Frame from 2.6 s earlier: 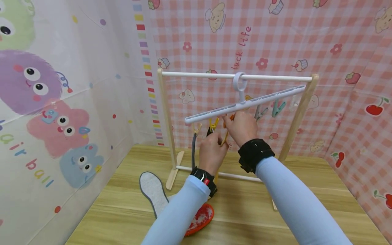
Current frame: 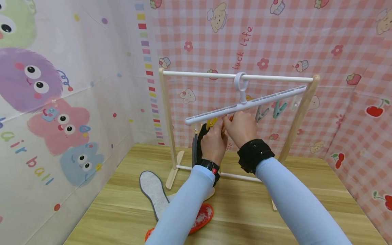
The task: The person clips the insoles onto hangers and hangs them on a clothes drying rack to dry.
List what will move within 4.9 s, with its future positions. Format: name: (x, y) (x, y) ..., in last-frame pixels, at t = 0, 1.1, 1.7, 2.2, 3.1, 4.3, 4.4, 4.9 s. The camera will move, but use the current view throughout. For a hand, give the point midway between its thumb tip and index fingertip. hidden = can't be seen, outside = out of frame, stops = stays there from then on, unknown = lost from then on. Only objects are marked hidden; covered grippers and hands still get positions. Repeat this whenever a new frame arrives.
yellow insole: hidden (222, 138) (223, 141) (223, 143) (223, 147) stops
left hand: (222, 127) (220, 128) (220, 141) (220, 147) (219, 159) (207, 183) (206, 185) (200, 189)
right hand: (223, 120) (224, 121) (228, 133) (233, 139) (242, 158) (246, 186) (246, 188) (246, 196)

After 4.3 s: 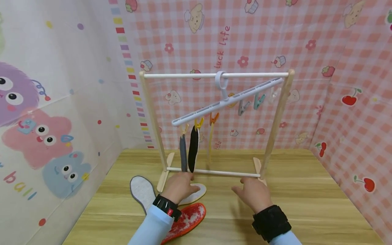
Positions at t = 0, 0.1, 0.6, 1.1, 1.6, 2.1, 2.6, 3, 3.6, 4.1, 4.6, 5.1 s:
gray insole with dark trim: (145, 197) (145, 197) (145, 197) (145, 197) (145, 197) (145, 197) (145, 197) (145, 197) (145, 197) (145, 197) (156, 202) (155, 201)
left hand: (196, 182) (195, 184) (190, 189) (185, 193) (178, 193) (168, 190) (157, 191) (149, 190) (139, 191) (141, 191) (143, 190) (144, 190)
right hand: (234, 182) (235, 184) (235, 192) (235, 200) (237, 205) (236, 206) (236, 206) (236, 207) (236, 207) stops

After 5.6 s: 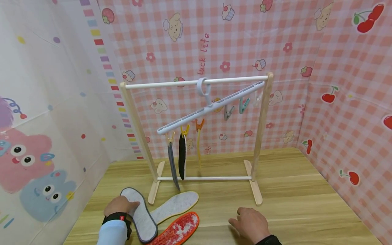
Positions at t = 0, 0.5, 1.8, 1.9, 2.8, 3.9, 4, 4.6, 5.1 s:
gray insole with dark trim: (140, 214) (140, 213) (137, 209) (135, 209) (128, 210) (131, 203) (133, 202) (129, 199) (126, 196)
left hand: (134, 202) (131, 197) (130, 190) (130, 189) (129, 183) (134, 176) (134, 175) (135, 173) (138, 172)

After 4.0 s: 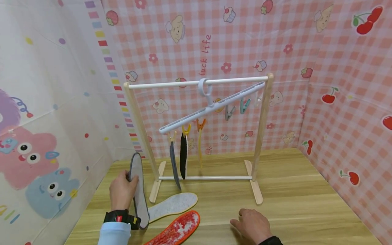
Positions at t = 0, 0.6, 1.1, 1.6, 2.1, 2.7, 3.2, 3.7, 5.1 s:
gray insole with dark trim: (139, 191) (140, 187) (144, 185) (148, 184) (153, 186) (158, 190) (164, 191) (169, 191) (178, 192)
left hand: (136, 174) (137, 172) (140, 171) (144, 170) (148, 172) (154, 176) (161, 177) (166, 176) (176, 177)
right hand: (232, 215) (232, 209) (232, 207) stops

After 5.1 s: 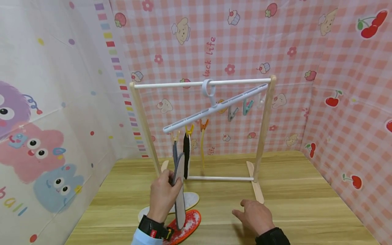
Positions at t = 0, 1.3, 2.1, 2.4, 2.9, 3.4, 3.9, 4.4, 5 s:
gray insole with dark trim: (180, 191) (193, 191) (200, 191) (203, 191) (205, 191) (209, 186) (212, 179) (212, 173) (212, 168)
left hand: (178, 176) (192, 176) (200, 176) (202, 176) (205, 176) (208, 171) (211, 165) (212, 160) (213, 157)
right hand: (234, 205) (233, 204) (235, 205) (236, 205) (236, 205) (236, 202) (236, 197) (236, 193) (237, 183)

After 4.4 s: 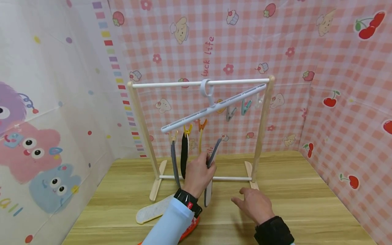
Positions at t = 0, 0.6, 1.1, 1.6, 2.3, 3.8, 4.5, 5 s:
gray insole with dark trim: (211, 173) (211, 168) (212, 165) (213, 164) (213, 161) (218, 144) (216, 144) (213, 144)
white clip hanger: (212, 108) (212, 108) (212, 108) (212, 108) (212, 108) (212, 108) (210, 108) (204, 109)
left hand: (210, 160) (211, 157) (211, 154) (212, 153) (212, 150) (216, 144) (214, 144) (211, 145)
right hand: (234, 193) (235, 183) (236, 168) (237, 156) (236, 137) (228, 119) (226, 116) (220, 118)

